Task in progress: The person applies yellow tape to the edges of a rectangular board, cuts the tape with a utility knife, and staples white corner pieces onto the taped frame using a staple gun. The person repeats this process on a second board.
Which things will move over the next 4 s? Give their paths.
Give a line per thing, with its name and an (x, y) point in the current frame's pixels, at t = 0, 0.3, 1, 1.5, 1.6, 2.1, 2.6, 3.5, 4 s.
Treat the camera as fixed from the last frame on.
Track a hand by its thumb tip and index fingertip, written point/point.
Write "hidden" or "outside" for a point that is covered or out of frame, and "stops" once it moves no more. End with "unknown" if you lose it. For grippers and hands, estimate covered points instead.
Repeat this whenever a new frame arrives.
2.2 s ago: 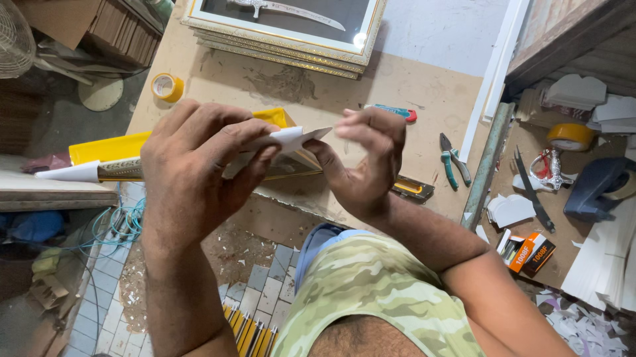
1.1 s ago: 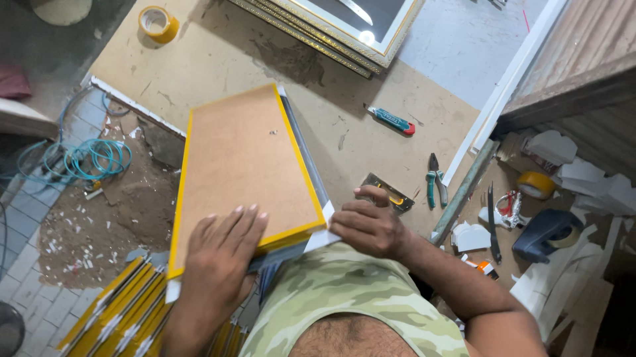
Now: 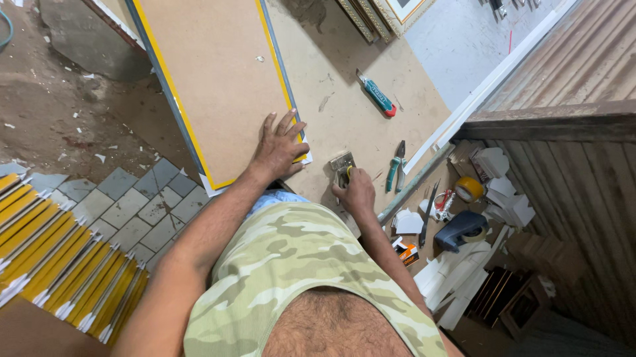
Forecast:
yellow-taped display frame with white corners: (214, 79) (218, 82) (221, 87) (225, 76) (228, 71) (205, 136) outside outside outside
white corner piece: (306, 157) (307, 156) (307, 156) (306, 157) (306, 157) (308, 206) outside outside outside
black and yellow staple gun: (342, 169) (320, 169) (316, 168) (340, 158) (340, 157) hidden hidden hidden hidden
left hand: (302, 167)/(302, 154) (302, 166)/(302, 153) (302, 165)/(302, 153) (234, 137)/(187, 118) (219, 137)/(178, 131) (137, 180)/(141, 164) outside outside outside
right hand: (334, 185)/(349, 174) (317, 177)/(329, 179) (308, 171)/(323, 176) (322, 168)/(346, 158) (324, 159)/(340, 152) (282, 113)/(277, 126) outside outside outside

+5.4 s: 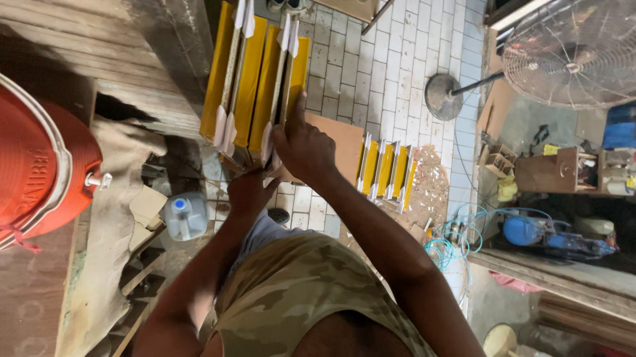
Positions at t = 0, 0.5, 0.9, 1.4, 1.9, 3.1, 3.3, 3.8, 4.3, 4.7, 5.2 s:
white corner piece: (294, 38) (295, 31) (294, 34) (291, 37) (309, 42) hidden hidden hidden hidden hidden hidden
left hand: (279, 180)/(267, 172) (272, 168)/(262, 168) (274, 168)/(260, 163) (271, 175)/(260, 160) (277, 185)/(258, 175) (399, 300)/(400, 285) (411, 351)/(415, 338) outside outside outside outside
right hand: (274, 130)/(304, 91) (254, 147)/(298, 98) (257, 149)/(297, 100) (255, 153)/(294, 101) (262, 152)/(316, 97) outside outside outside outside outside outside

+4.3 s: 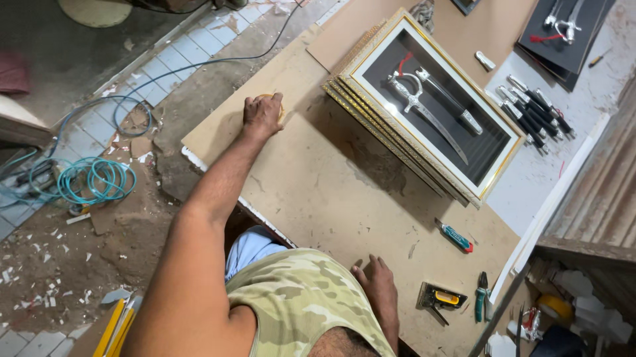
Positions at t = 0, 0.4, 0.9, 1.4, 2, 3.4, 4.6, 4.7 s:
roll of yellow tape: (268, 107) (317, 140) (337, 152) (308, 153) (276, 180) outside (361, 328) (345, 335)
gold sword display frame with brown backing: (433, 104) (433, 104) (433, 104) (423, 109) (388, 140) (308, 221) (311, 226) (311, 226)
left hand: (280, 126)/(278, 102) (316, 156)/(317, 136) (336, 167)/(340, 154) (310, 155)/(309, 160) (280, 176)/(279, 176) (320, 347)/(318, 341) (367, 319)/(357, 303) (353, 326)/(345, 313)
right hand: (354, 269)/(372, 257) (346, 193)/(363, 172) (350, 165)/(356, 162) (481, 191)/(476, 203) (435, 214)/(434, 212) (354, 301)/(340, 296) (371, 297)/(376, 295) (385, 279)/(388, 277)

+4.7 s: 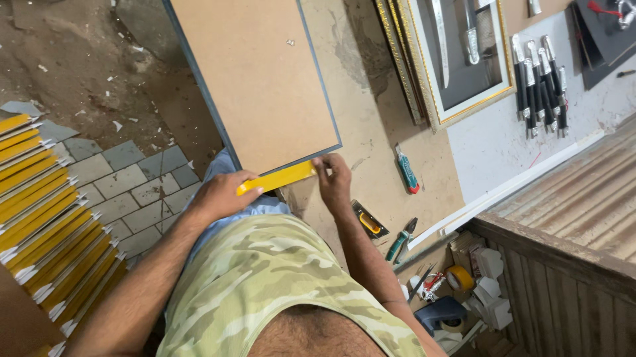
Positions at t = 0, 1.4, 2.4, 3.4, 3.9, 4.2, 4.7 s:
roll of yellow tape: (243, 188) (237, 187) (238, 184) (243, 179) (242, 181) (214, 159) (240, 136)
teal and red utility knife: (406, 170) (406, 170) (401, 158) (272, 186) (291, 195) (281, 97) (305, 107)
left hand: (258, 190)/(256, 178) (246, 180)/(242, 182) (249, 177)/(245, 177) (249, 173)/(250, 172) (247, 173)/(247, 171) (228, 162)/(216, 146) (279, 169)/(265, 144)
right hand: (315, 160)/(319, 160) (338, 143)/(341, 145) (389, 157)/(419, 144) (264, 198)/(277, 194) (278, 200)/(292, 197) (274, 117)/(284, 91) (286, 160)/(269, 147)

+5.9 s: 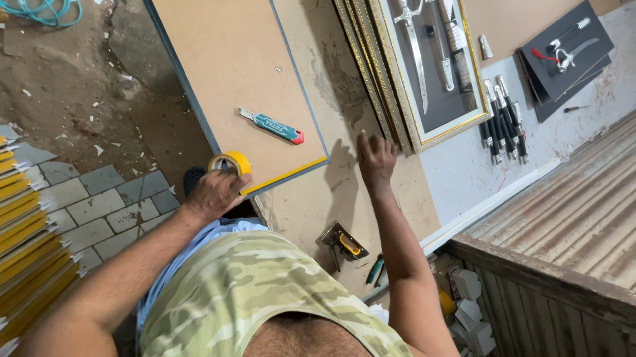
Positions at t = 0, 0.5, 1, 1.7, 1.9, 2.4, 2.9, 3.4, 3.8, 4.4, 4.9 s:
roll of yellow tape: (230, 168) (255, 169) (263, 173) (152, 40) (159, 36) (168, 39) (172, 43) (176, 48) (173, 48) (160, 30) outside
gold sword display frame with brown backing: (238, 87) (246, 89) (257, 78) stops
left hand: (241, 198)/(248, 177) (263, 213)/(271, 170) (267, 184)/(283, 170) (158, 55)/(160, 53) (162, 50)/(170, 49) (177, 52)/(173, 48) (180, 53)/(172, 47) (181, 55)/(175, 48) (180, 54)/(174, 47) (157, 40)/(175, 43) outside
right hand: (360, 139)/(359, 131) (267, 216)/(280, 226) (270, 178)/(283, 168) (262, 218)/(263, 218) (263, 212)/(263, 212) (270, 201)/(272, 204) (270, 199)/(272, 202) (261, 178)/(276, 184) (226, 171)/(262, 174) (211, 155)/(249, 154) (207, 159)/(248, 153)

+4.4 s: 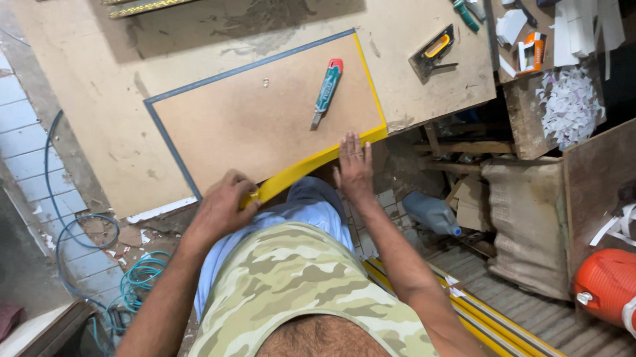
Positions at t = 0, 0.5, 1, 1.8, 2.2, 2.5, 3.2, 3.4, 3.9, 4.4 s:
roll of yellow tape: (246, 199) (197, 213) (195, 213) (191, 217) (197, 213) (194, 212) (194, 211) (192, 209) (184, 212) (156, 188)
teal and red utility knife: (327, 92) (327, 92) (327, 92) (327, 92) (327, 92) (327, 89) (216, 211) (216, 215) (237, 205) (230, 132)
left hand: (258, 203)/(253, 189) (208, 214)/(203, 213) (202, 204)/(200, 212) (198, 195)/(198, 201) (204, 200)/(199, 206) (206, 200)/(198, 208) (198, 202)/(199, 199) (197, 203)/(198, 199) (188, 207)/(189, 201) (197, 203)/(168, 184)
right hand: (334, 169)/(344, 137) (337, 173)/(343, 137) (337, 172)/(342, 137) (212, 221)/(202, 204) (351, 154)/(377, 119) (342, 99)/(341, 82) (207, 226)/(205, 199) (205, 231)/(202, 205) (222, 228)/(228, 202) (214, 197)/(195, 190)

